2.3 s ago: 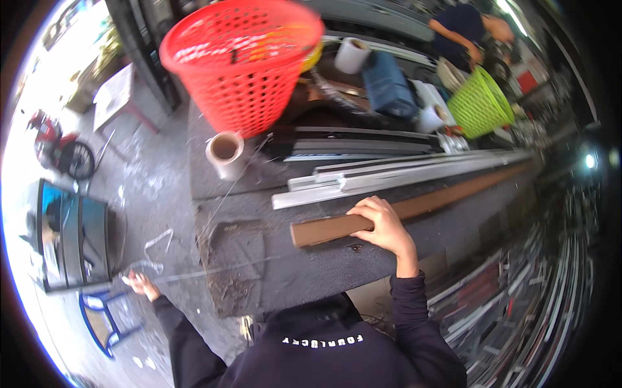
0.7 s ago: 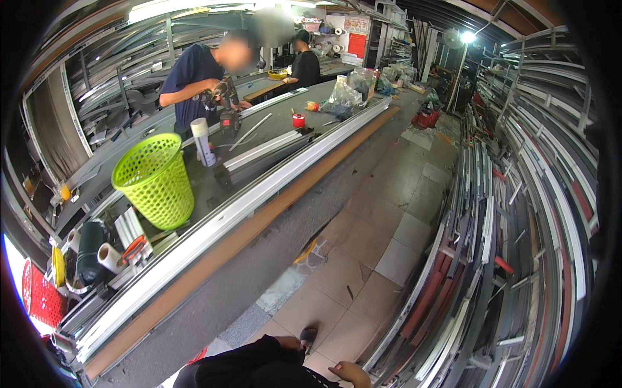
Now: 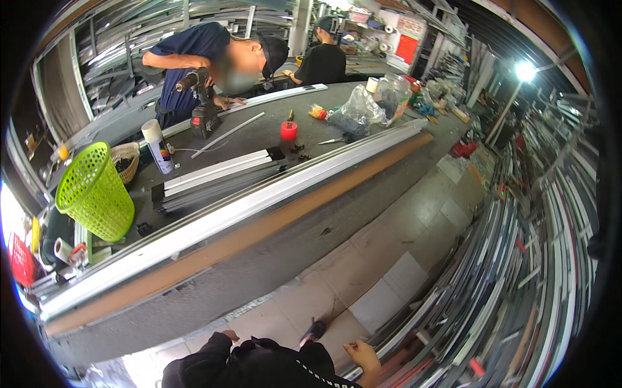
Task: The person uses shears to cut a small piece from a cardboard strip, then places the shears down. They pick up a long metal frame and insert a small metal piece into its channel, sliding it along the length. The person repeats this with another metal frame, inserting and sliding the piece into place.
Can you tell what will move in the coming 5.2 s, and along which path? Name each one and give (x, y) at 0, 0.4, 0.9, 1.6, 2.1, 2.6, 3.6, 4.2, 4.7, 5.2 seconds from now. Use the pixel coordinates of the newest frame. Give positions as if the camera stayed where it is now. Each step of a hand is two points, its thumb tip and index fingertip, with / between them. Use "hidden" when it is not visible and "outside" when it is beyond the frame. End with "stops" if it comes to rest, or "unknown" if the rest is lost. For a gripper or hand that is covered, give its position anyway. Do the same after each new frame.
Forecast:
left hand: (242, 341)/(236, 340) (318, 302)/(317, 301) (289, 305)/(284, 308) (294, 310)/(288, 312) (276, 323)/(270, 326) (286, 305)/(282, 309) (279, 312)/(274, 314) (278, 313)/(275, 315) (281, 317)/(277, 319) (366, 275)/(357, 276)
right hand: (343, 345)/(352, 344) (388, 297)/(395, 296) (337, 304)/(342, 303) (344, 316)/(343, 321) (350, 328)/(348, 331) (344, 311)/(342, 315) (343, 312)/(342, 315) (345, 317)/(343, 320) (343, 317)/(342, 319) (375, 284)/(365, 288)

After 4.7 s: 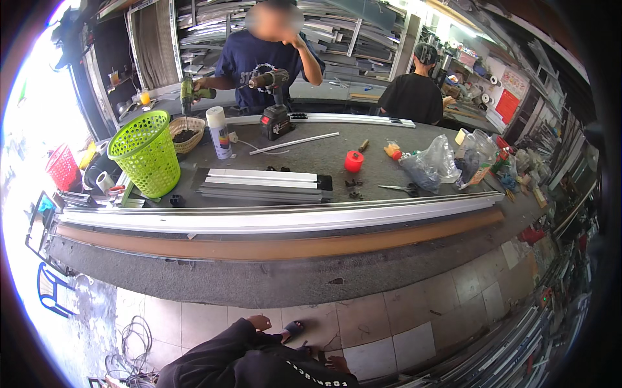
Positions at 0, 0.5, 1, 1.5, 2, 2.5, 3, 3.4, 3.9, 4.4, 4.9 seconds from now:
left hand: (271, 328)/(267, 327) (349, 341)/(343, 336) (210, 238)/(273, 218) (192, 233)/(248, 207) (164, 209)/(201, 176) unknown
right hand: (328, 356)/(327, 357) (353, 353)/(344, 350) (473, 340)/(465, 292) unknown

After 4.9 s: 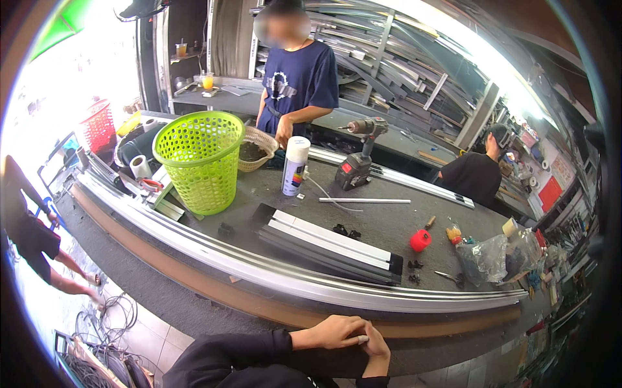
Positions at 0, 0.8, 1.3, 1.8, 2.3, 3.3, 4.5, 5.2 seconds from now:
left hand: (364, 343)/(369, 329) (358, 342)/(368, 330) (356, 342)/(366, 330) (355, 342)/(366, 329) (355, 345)/(365, 329) (352, 358)/(368, 327) (353, 342)/(370, 328) (363, 336)/(369, 325)
right hand: (369, 327)/(350, 329) (357, 334)/(341, 337) (352, 336)/(339, 339) (349, 337)/(335, 340) (349, 349)/(332, 334) (342, 359)/(334, 334) (350, 352)/(336, 334) (384, 372)/(363, 361)

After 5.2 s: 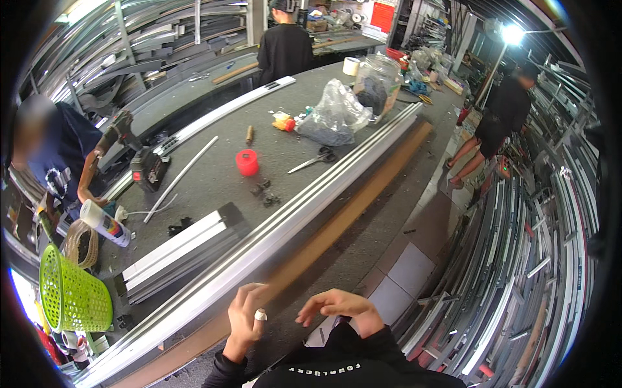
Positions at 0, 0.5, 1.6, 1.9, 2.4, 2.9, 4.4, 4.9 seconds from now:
left hand: (265, 305)/(265, 286) (286, 216)/(283, 204) (251, 231)/(238, 231) (252, 238)/(236, 239) (271, 232)/(255, 233) (271, 225)/(258, 228) (265, 237)/(253, 262) (266, 237)/(250, 258)
right hand: (323, 312)/(301, 314) (451, 260)/(439, 264) (487, 151)/(471, 155) (391, 143)/(384, 132) (384, 147)/(377, 138) (386, 145)/(378, 136) stops

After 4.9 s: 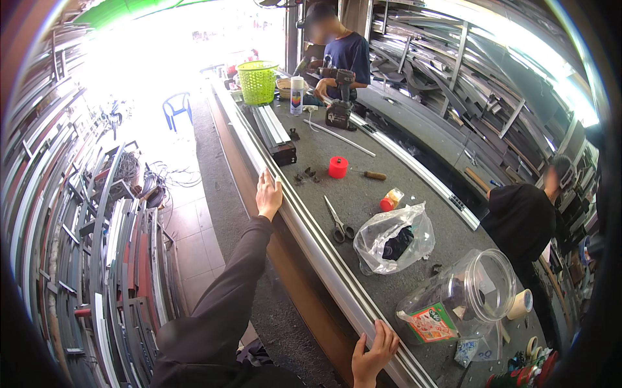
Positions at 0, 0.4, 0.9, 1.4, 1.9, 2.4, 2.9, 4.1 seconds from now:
long silver-white metal frame rail: (282, 182) (282, 182) (279, 184) (259, 167) (234, 155) (217, 170) (220, 177) (243, 261)
left hand: (277, 180)/(264, 167) (276, 180)/(267, 162) (276, 182)/(267, 166) (257, 172)/(257, 164) (230, 147)/(249, 146) (208, 163)/(226, 165) (207, 162)/(216, 163) (231, 203)/(235, 203)
right hand: (364, 336)/(378, 323) (362, 335)/(377, 323) (366, 332)/(382, 325) (382, 346)/(388, 334) (347, 381)/(364, 378) outside/(344, 387) outside outside

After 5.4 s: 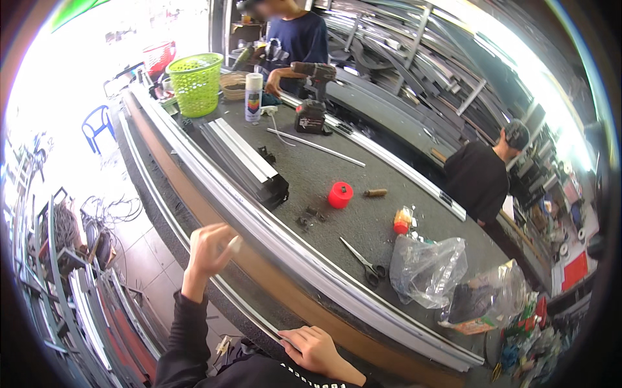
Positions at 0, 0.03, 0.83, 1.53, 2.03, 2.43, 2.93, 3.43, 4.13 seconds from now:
long silver-white metal frame rail: (220, 284) (221, 285) (202, 266) stops
left hand: (242, 247)/(240, 243) (247, 240)/(245, 238) (329, 254)/(337, 243) (331, 252)/(338, 245) (330, 251)/(337, 245) (329, 251)/(338, 244) (323, 250)/(329, 246) (325, 247)/(327, 245) (323, 245)/(324, 245)
right hand: (283, 339)/(281, 330) (283, 338)/(282, 330) (310, 311)/(308, 306) (307, 314)/(306, 307) (306, 315)/(305, 309) (305, 317)/(304, 311) (297, 317)/(296, 311) (293, 316)/(293, 311) (292, 315)/(292, 310)

